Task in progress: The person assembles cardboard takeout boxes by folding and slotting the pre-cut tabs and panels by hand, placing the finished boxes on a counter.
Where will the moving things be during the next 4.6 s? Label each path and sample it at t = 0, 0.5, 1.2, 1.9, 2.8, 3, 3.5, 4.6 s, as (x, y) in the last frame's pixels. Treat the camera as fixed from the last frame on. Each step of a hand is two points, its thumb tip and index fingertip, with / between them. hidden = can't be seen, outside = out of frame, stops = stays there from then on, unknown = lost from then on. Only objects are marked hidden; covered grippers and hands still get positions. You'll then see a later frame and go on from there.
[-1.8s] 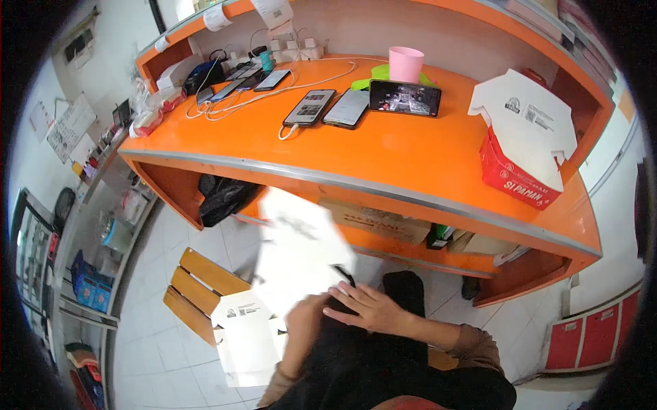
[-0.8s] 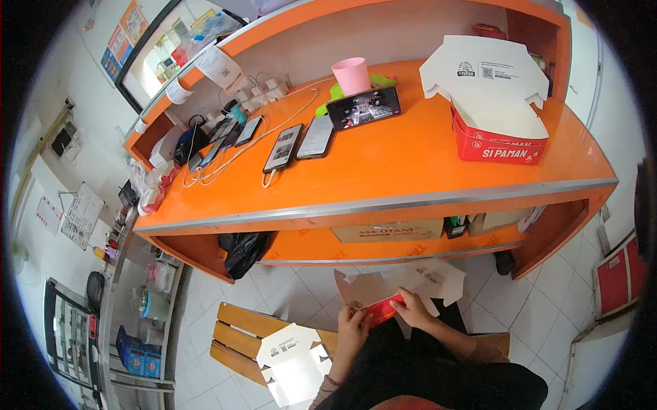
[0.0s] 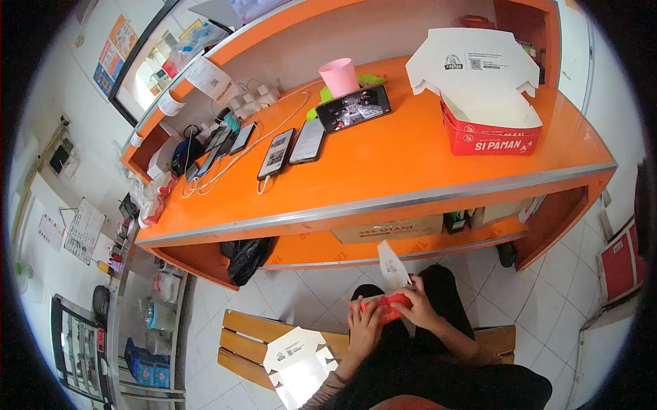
red and white takeout box: (388, 297) (397, 288) (394, 301) (407, 285) (385, 306) (383, 306) (391, 303) (475, 74)
stack of red takeout boxes: (488, 110) (488, 110) (488, 110) (488, 110) (488, 110) (488, 110) (488, 110) (471, 164)
left hand: (380, 323)/(381, 307) (382, 317)/(390, 302) (347, 299)/(346, 293) (399, 320)/(377, 299) (357, 310)/(365, 294) (375, 312)/(370, 298) (382, 311)/(374, 302) (430, 147)/(407, 95)
right hand: (394, 305)/(397, 292) (402, 292)/(406, 286) (416, 329)/(422, 323) (408, 285)/(399, 277) (385, 320)/(381, 289) (382, 331)/(382, 287) (386, 312)/(390, 273) (498, 170)/(504, 151)

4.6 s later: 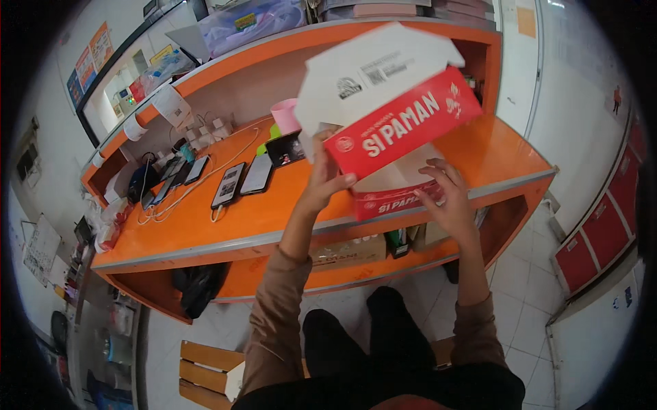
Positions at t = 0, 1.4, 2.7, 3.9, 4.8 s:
red and white takeout box: (395, 113) (379, 144) (366, 150) (388, 156) (403, 157)
stack of red takeout boxes: (395, 190) (376, 199) (371, 201) (386, 211) (406, 202)
left hand: (355, 177)/(338, 135) (334, 188)/(311, 153) (327, 206)/(316, 187) (359, 191)/(364, 164) (336, 142)/(359, 147)
right hand: (421, 192)/(425, 175) (430, 154)/(425, 141) (388, 185)/(404, 146) (427, 199)/(435, 173) (437, 126)/(423, 134)

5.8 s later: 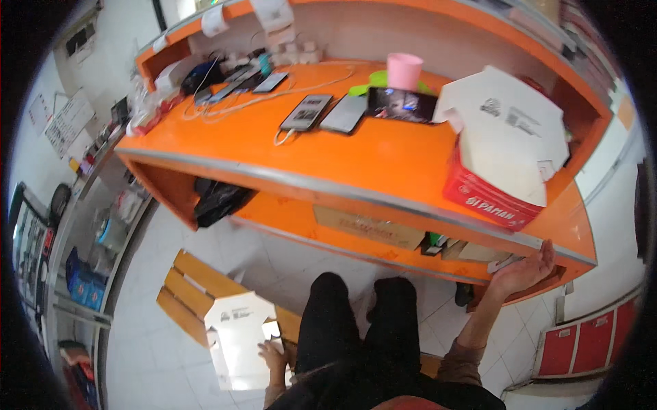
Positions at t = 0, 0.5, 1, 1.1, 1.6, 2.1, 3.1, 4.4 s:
red and white takeout box: (243, 340) (242, 340) (237, 335) (236, 337) (237, 334) (242, 342) (281, 336) (283, 333)
left hand: (287, 349)/(265, 340) (260, 348)/(261, 356) (249, 348)/(253, 351) (247, 350)/(248, 352) (262, 347)/(258, 348) (268, 357)/(275, 356) (315, 317)/(313, 309) (310, 310)/(306, 304)
right hand: (546, 259)/(553, 247) (432, 284)/(435, 276) (340, 320)/(336, 319) (338, 325)/(334, 324) (290, 361)/(265, 345) (287, 365)/(264, 352) (321, 310)/(315, 293) (327, 308)/(326, 300)

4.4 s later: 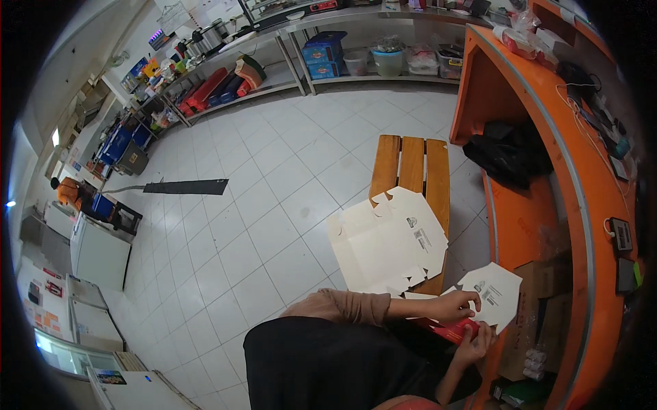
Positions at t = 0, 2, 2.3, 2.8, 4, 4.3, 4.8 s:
red and white takeout box: (467, 313) (487, 240) (486, 268) (508, 291) (467, 303) (501, 330) outside
left hand: (471, 314)/(476, 309) (445, 215)/(440, 196) (455, 315)/(470, 309) (470, 318)/(488, 299) (447, 317)/(458, 306) (432, 343)/(474, 308) outside
right hand: (469, 326)/(478, 323) (449, 301)/(473, 288) (499, 302)/(508, 283) (509, 298)/(507, 280) (431, 329)/(470, 304) (504, 391)/(524, 374) unknown

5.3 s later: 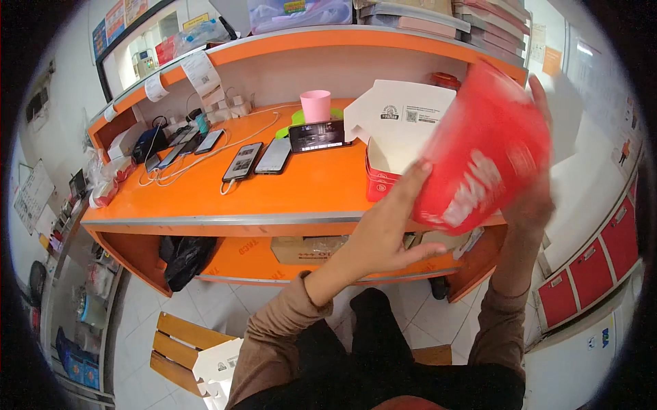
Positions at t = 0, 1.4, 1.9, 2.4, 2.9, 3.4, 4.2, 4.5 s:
stack of red takeout boxes: (382, 187) (382, 187) (382, 187) (382, 187) (382, 187) (382, 187) (411, 201) (424, 205)
red and white takeout box: (483, 154) (418, 134) (417, 138) (414, 137) (407, 132) (409, 138) (414, 146) (430, 156)
left hand: (443, 251)/(430, 169) (378, 168)/(369, 150) (376, 167)/(368, 161) (379, 172)/(372, 157) (385, 184)/(378, 159) (381, 185)/(373, 168) (441, 181)/(457, 171) (429, 176)/(436, 147)
right hand: (521, 168)/(506, 88) (466, 172)/(463, 161) (462, 172)/(462, 162) (460, 168)/(469, 154) (383, 164)/(375, 161) (377, 180)/(371, 173) (436, 201)/(462, 184) (449, 203)/(470, 176)

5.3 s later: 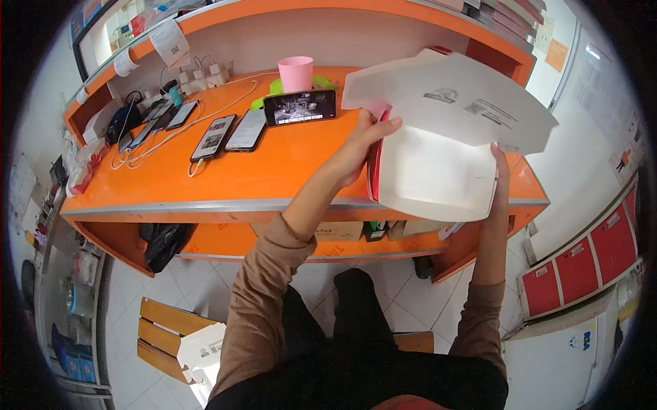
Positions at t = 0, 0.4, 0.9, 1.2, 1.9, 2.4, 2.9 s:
stack of red takeout boxes: (426, 179) (419, 190) (399, 202) (404, 204) (404, 196) (463, 123) (441, 152)
red and white takeout box: (436, 159) (432, 152) (413, 148) (416, 149) (413, 153) (465, 154) (453, 160)
flat white takeout box blank: (202, 359) (202, 359) (202, 359) (202, 359) (202, 359) (202, 359) (221, 370)
left hand: (397, 117)/(391, 108) (384, 104)/(387, 103) (361, 135)/(341, 128) (363, 169)/(353, 140) (360, 185)/(356, 173) (286, 280)/(279, 266) (259, 369)/(253, 369)
right hand: (493, 145)/(475, 138) (494, 151)/(473, 144) (488, 164)/(471, 151) (478, 189)/(494, 179) (451, 205)/(452, 194) (495, 128)/(494, 120) (458, 160)/(474, 150)

